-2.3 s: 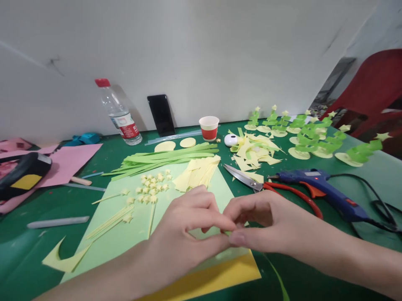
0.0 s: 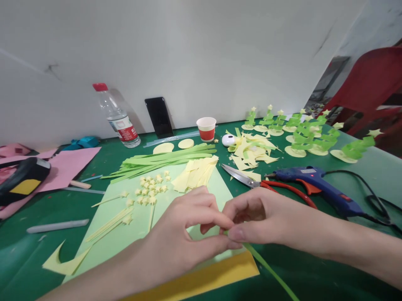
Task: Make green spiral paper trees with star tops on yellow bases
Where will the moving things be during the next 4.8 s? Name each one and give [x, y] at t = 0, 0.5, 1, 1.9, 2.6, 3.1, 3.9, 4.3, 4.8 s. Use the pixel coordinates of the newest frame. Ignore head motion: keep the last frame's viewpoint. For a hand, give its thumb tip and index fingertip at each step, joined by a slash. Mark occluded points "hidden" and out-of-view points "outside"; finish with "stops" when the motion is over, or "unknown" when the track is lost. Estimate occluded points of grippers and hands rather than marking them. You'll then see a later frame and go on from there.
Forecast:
green paper strip: [259, 258] [251, 249] [269, 256] [221, 226] [261, 259] [256, 260] [226, 234] [228, 235] [228, 227]
left hand: [237, 238]/[235, 246] [221, 225]/[221, 239] [237, 239]/[243, 249] [232, 222]/[225, 233] [239, 243]/[243, 256] [240, 252]/[240, 271] [236, 240]/[232, 248] [232, 237]/[234, 246] [236, 219]/[223, 226]
right hand: [218, 245]/[221, 249] [222, 247]/[218, 241] [223, 247]/[223, 248] [217, 236]/[219, 239] [226, 247]/[229, 252] [227, 248]/[226, 254] [222, 240]/[224, 247] [225, 247]/[220, 246] [225, 232]/[223, 237]

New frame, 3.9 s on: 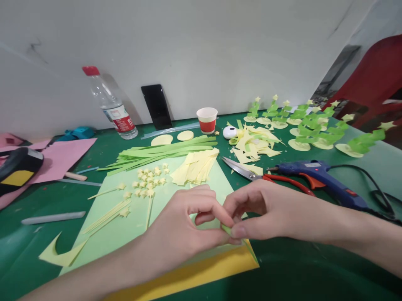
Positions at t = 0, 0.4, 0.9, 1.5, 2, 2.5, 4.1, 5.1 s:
green paper strip: [227, 230] [230, 230] [230, 223] [229, 220] [226, 226] [227, 230] [221, 227] [231, 186]
left hand: [237, 235]/[233, 244] [233, 232]/[235, 242] [238, 215]/[224, 221] [231, 213]/[238, 223] [231, 230]/[234, 240] [232, 233]/[232, 244] [228, 228]/[221, 236] unknown
right hand: [222, 237]/[225, 243] [226, 244]/[221, 242] [227, 228]/[224, 233] [225, 229]/[217, 226] [223, 244]/[221, 239] [235, 259]/[225, 247] [234, 259]/[220, 239] [227, 197]/[221, 189]

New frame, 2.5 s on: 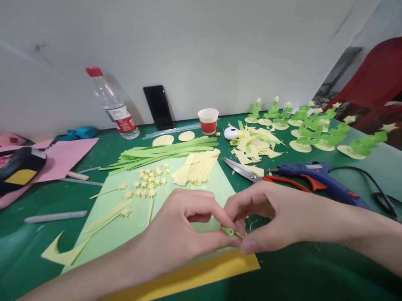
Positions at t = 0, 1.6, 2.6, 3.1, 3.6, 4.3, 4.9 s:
green paper strip: [228, 231] [222, 227] [232, 187] [195, 227] [203, 217] [220, 194] [227, 204]
left hand: [234, 234]/[234, 245] [230, 228]/[223, 236] unknown
right hand: [237, 260]/[226, 247] [235, 260]/[222, 239] [228, 197]/[222, 189] [232, 189]/[229, 190] [232, 191]/[228, 196] [250, 196]/[247, 216] [244, 202]/[239, 205]

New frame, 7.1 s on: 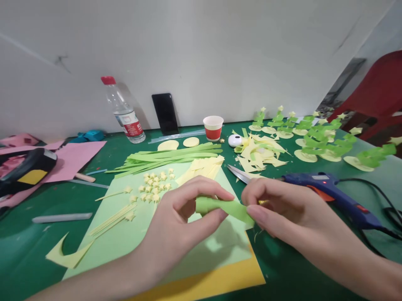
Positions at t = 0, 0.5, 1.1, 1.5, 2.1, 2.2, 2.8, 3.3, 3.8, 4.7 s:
green paper strip: [225, 209] [229, 219] [189, 179] [238, 236] [248, 195] [251, 193] [221, 209] [244, 205] [241, 229] [312, 121]
left hand: [221, 211]/[234, 208] [219, 209]/[238, 217] [193, 171]/[204, 174] [236, 221]/[238, 231] [233, 207]/[227, 216] [231, 207]/[227, 215] [225, 204]/[225, 214] [230, 201]/[242, 215] [244, 236]/[249, 244] [240, 236]/[240, 245]
right hand: [239, 209]/[252, 223] [235, 230]/[236, 229] [267, 231]/[326, 263] [248, 212]/[226, 215] [280, 160]/[261, 165] [286, 151]/[269, 152] [257, 183]/[244, 171] [247, 198]/[240, 208] [247, 209]/[243, 218] [337, 96]/[357, 113]

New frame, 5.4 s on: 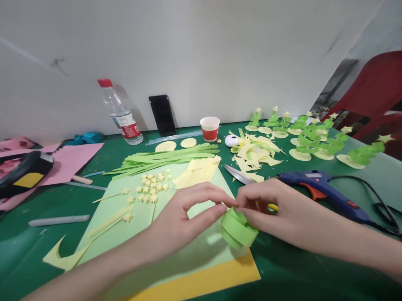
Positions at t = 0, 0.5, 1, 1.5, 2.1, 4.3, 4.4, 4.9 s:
green paper strip: [237, 228] [238, 237] [228, 220] [238, 248] [255, 256] [173, 176] [173, 180] [210, 231]
left hand: [226, 204]/[239, 212] [220, 204]/[233, 204] [204, 183]/[222, 195] [221, 200]/[243, 215] [229, 220]/[242, 205] [157, 139]/[169, 142] [167, 143]/[181, 147] [221, 197]/[230, 200]
right hand: [239, 211]/[249, 229] [232, 209]/[243, 226] [230, 214]/[238, 228] [220, 224]/[219, 253] [229, 226]/[239, 256] [282, 298]/outside [268, 279]/[275, 300] [228, 201]/[228, 208]

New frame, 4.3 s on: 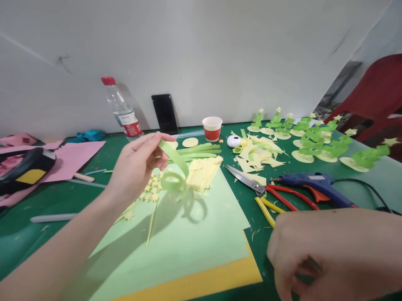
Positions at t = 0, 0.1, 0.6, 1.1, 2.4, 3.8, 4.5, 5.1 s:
green paper strip: [176, 176] [176, 180] [213, 232] [233, 237] [221, 224] [234, 230] [227, 215] [238, 202]
left hand: [161, 138]/[173, 141] [171, 142]/[184, 146] [225, 198]/[233, 201] [227, 213]/[235, 201] [219, 213]/[222, 213] [231, 216]/[220, 226] [232, 207]/[224, 213] [113, 197]/[114, 193]
right hand: outside [271, 282]/outside [232, 202]/[231, 209] [236, 210]/[231, 218] [229, 212]/[236, 221] [241, 233]/[256, 234] [236, 199]/[244, 209] [244, 197]/[255, 208]

